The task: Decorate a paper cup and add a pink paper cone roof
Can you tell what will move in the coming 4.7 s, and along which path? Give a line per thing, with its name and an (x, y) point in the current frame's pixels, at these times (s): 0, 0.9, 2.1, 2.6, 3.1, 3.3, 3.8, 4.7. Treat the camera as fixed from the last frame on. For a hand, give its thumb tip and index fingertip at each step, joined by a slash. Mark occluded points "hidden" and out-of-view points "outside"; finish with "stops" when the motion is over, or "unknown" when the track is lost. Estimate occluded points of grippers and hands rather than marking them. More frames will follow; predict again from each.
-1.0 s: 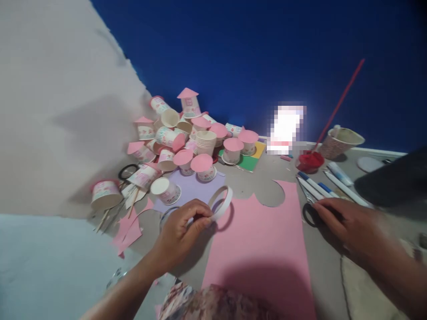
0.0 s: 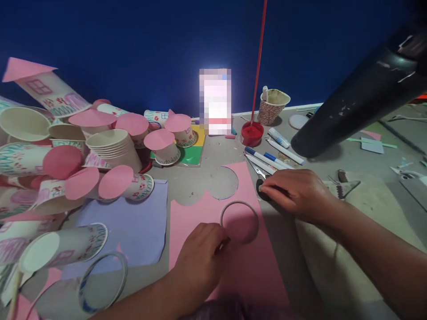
thin plain tape ring: (240, 223) (240, 214) stops
left hand: (225, 237)/(222, 250) (223, 245)/(233, 234) (224, 242)/(232, 230) (223, 240)/(234, 235) unknown
right hand: (263, 189)/(264, 192) (262, 221)/(270, 234) (279, 170)/(279, 181) (274, 177)/(275, 189) (273, 176)/(272, 186) (271, 175)/(271, 184) (286, 155)/(284, 160) (285, 158)/(287, 164)

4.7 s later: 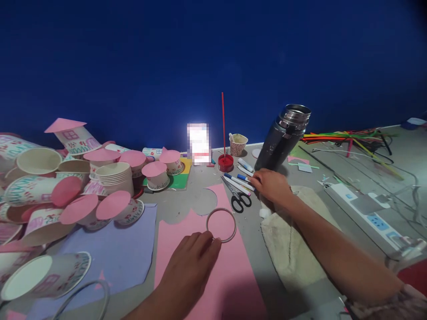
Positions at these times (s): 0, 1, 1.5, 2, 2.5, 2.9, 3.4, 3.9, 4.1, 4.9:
white marker with pink end: (238, 186) (238, 186) (237, 182) (237, 192) (239, 188) (243, 183) (243, 184) (250, 176) (247, 182) (242, 194)
right hand: (250, 179)/(254, 184) (243, 190)/(247, 193) (247, 179)/(245, 179) (233, 192)/(233, 195) (237, 185)/(236, 191) (240, 183)/(238, 183) (241, 186)/(240, 185) (246, 176)/(243, 174) (241, 185)/(235, 180) (237, 191)/(236, 195)

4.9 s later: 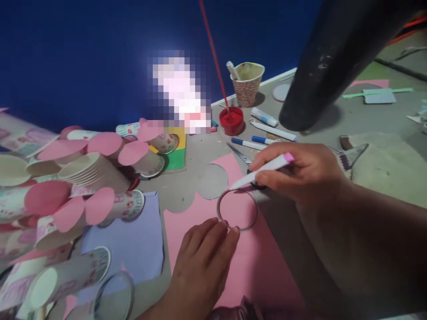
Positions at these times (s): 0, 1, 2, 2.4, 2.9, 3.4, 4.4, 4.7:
thin plain tape ring: (237, 210) (235, 213) (237, 211) (236, 212) (236, 213) (235, 213) (225, 212) (173, 205)
white marker with pink end: (262, 172) (240, 212) (246, 207) (235, 204) (231, 202) (246, 211) (294, 157) (286, 146)
left hand: (223, 245)/(237, 231) (230, 244)/(236, 242) (224, 248)/(238, 241) (221, 247)/(236, 239) (221, 246)/(235, 242) (224, 247)/(236, 241) (213, 236)/(219, 233) (165, 226)/(176, 224)
right hand: (251, 169)/(250, 175) (232, 216)/(230, 214) (241, 206)/(250, 211) (223, 200)/(234, 207) (223, 202)/(228, 207) (233, 209)/(242, 215) (290, 148)/(289, 159) (280, 149)/(272, 144)

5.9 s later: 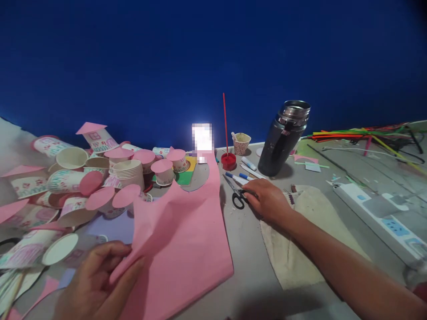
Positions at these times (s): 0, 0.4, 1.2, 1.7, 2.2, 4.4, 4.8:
pink paper sheet: hidden hidden (178, 230) (189, 228) (194, 241) (196, 237) (200, 232)
black-handled scissors: (237, 194) (237, 194) (245, 184) (243, 184) (246, 185) (252, 192) (245, 206)
right hand: (246, 194)/(241, 190) (247, 196)/(248, 194) (244, 192)/(240, 196) (232, 198)/(238, 195) (233, 200)/(242, 196) (233, 208)/(235, 198) (229, 220)/(232, 212)

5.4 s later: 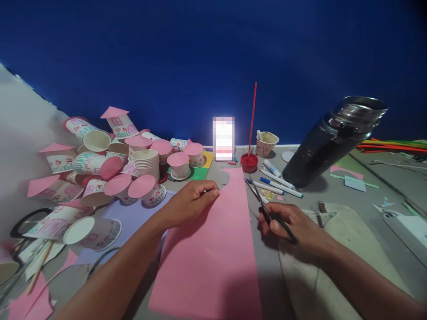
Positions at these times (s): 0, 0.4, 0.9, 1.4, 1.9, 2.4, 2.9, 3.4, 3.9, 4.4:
pink paper sheet: (210, 249) (203, 241) (201, 244) (201, 246) (200, 246) (197, 246) (194, 248) (191, 243) (191, 245) (187, 246)
black-handled scissors: (267, 212) (259, 220) (255, 222) (255, 223) (254, 224) (255, 223) (258, 224) (259, 224) stops
left hand: (220, 190)/(209, 204) (202, 186)/(191, 202) (204, 187)/(194, 203) (206, 189)/(196, 205) (206, 189)/(197, 206) (206, 189)/(198, 206) (207, 190)/(198, 207) (208, 191)/(195, 205) (211, 192)/(200, 207) (212, 192)/(195, 204)
right hand: (260, 227)/(262, 228) (260, 232)/(265, 240) (258, 234)/(261, 243) (255, 240)/(261, 245) (252, 241)/(264, 247) (249, 243)/(266, 247) (253, 246)/(270, 247) (255, 247)/(273, 249) (256, 247)/(272, 249) (255, 251)/(273, 249)

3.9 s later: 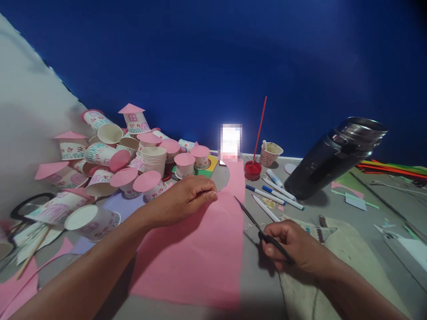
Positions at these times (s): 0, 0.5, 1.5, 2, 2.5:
left hand: (217, 191)/(205, 206) (218, 192)/(201, 202) (224, 192)/(208, 201) (226, 195)/(209, 202) (226, 198)/(211, 204)

